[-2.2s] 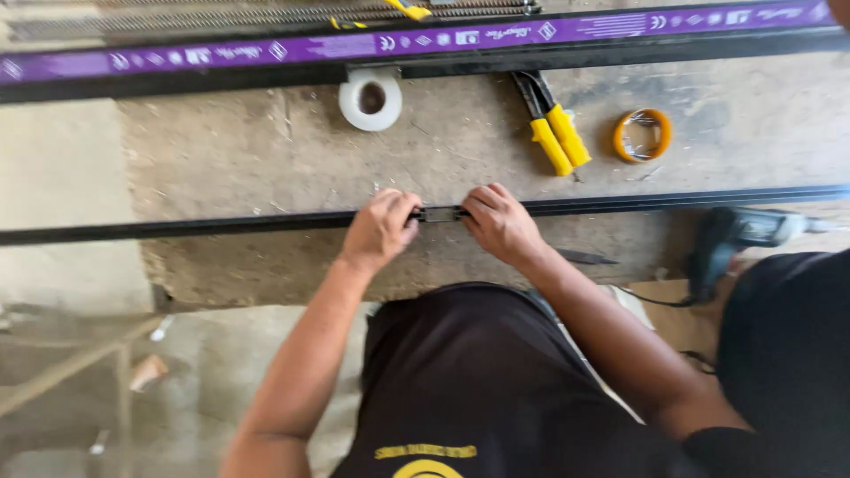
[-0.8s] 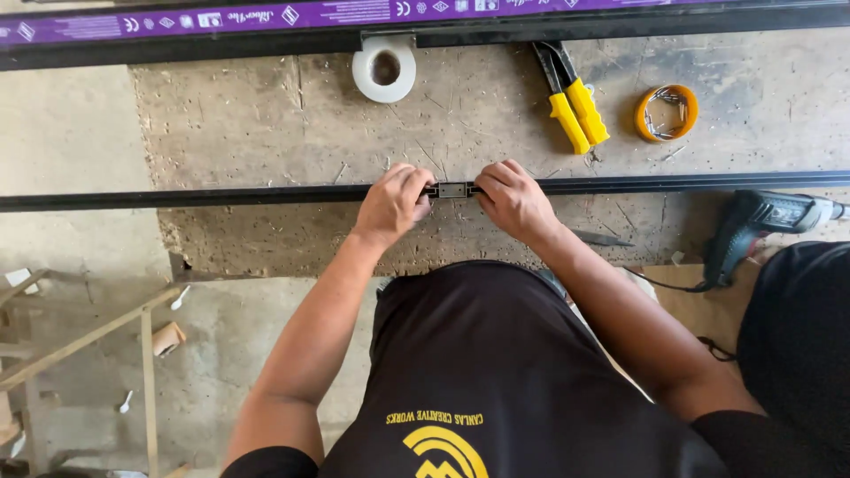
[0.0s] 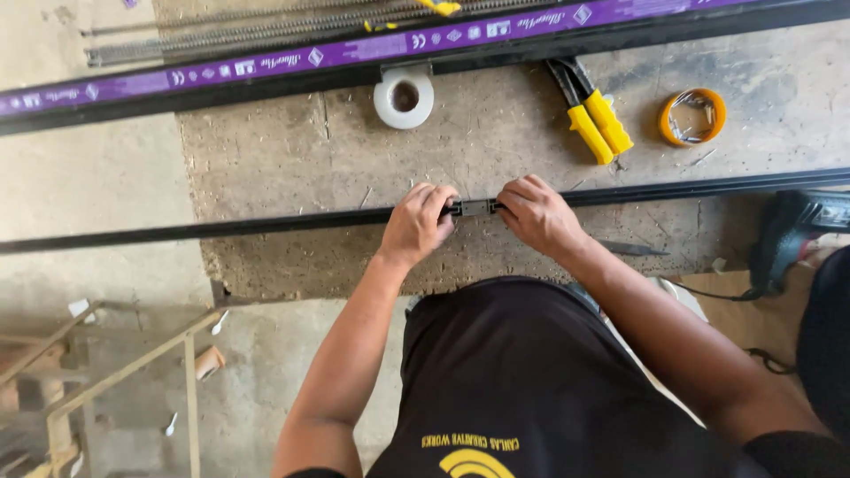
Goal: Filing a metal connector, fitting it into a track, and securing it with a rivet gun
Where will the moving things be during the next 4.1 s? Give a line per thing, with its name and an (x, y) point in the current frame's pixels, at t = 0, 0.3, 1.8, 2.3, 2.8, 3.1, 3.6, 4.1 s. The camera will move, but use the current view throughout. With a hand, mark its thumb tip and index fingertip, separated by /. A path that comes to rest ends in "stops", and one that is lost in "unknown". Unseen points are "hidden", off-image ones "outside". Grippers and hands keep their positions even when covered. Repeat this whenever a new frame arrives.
left hand: (447, 214)/(453, 197) (446, 215)/(454, 198) (447, 213)/(456, 192) (451, 217)/(456, 196) (450, 213)/(461, 199) (473, 217)/(474, 195) stops

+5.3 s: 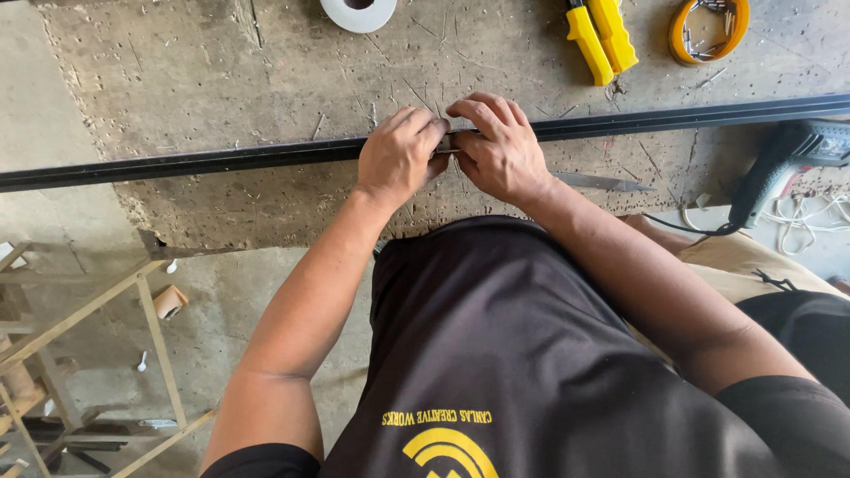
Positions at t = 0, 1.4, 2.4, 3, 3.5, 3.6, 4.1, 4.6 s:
long black aluminium track: (343, 150) (342, 150) (318, 145) (324, 141) (336, 139) stops
left hand: (453, 149)/(437, 131) (456, 153)/(440, 128) (418, 151)/(413, 138) (424, 147)/(420, 139) (452, 155)/(450, 137) (452, 155)/(449, 145) (445, 140)/(445, 147) (449, 142)/(444, 148)

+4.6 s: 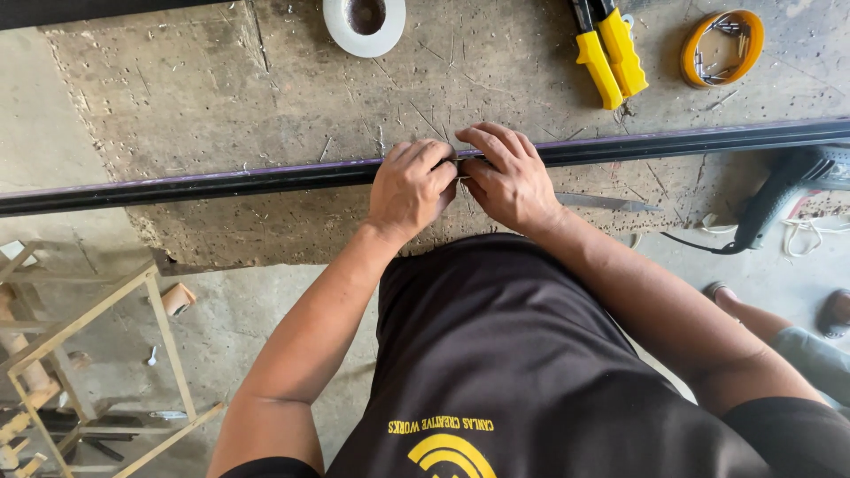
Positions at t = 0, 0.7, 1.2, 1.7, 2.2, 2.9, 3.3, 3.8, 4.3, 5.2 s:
right hand: (459, 171)/(468, 167) (494, 174)/(492, 150) (473, 172)/(475, 148) (470, 169)/(475, 149) (471, 172)/(476, 153) (472, 173)/(476, 154) (489, 171)/(490, 147) (490, 164)/(490, 157) (467, 176)/(466, 156) (464, 173)/(467, 174)

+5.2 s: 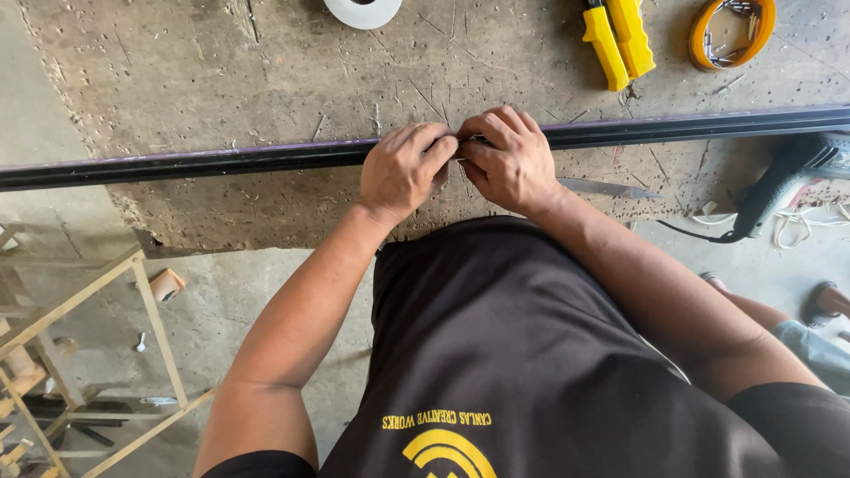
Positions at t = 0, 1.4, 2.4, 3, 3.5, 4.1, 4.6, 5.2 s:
left hand: (450, 155)/(448, 148) (456, 161)/(447, 154) (438, 158)/(443, 145) (436, 150)/(448, 150) (435, 152)/(447, 152) (431, 150)/(449, 151) (445, 156)/(451, 145) (452, 156)/(449, 132)

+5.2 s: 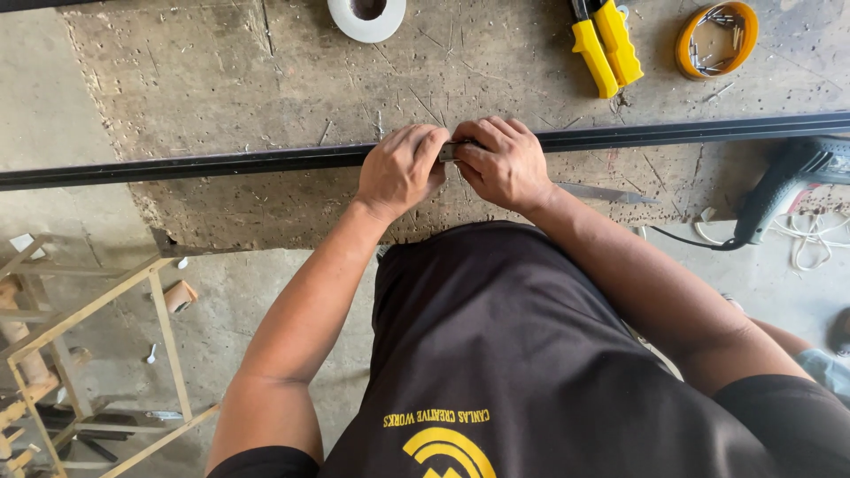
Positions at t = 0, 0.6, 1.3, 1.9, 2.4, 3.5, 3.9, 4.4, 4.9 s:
left hand: (449, 157)/(446, 135) (453, 159)/(450, 134) (454, 161)/(445, 155) stops
right hand: (455, 156)/(461, 156) (455, 157)/(462, 157) (456, 157)/(462, 157) (460, 156)/(464, 156) (465, 155)/(464, 153) (481, 149)/(478, 126) (480, 148)/(479, 127) (463, 156)/(459, 136) (458, 150)/(463, 154)

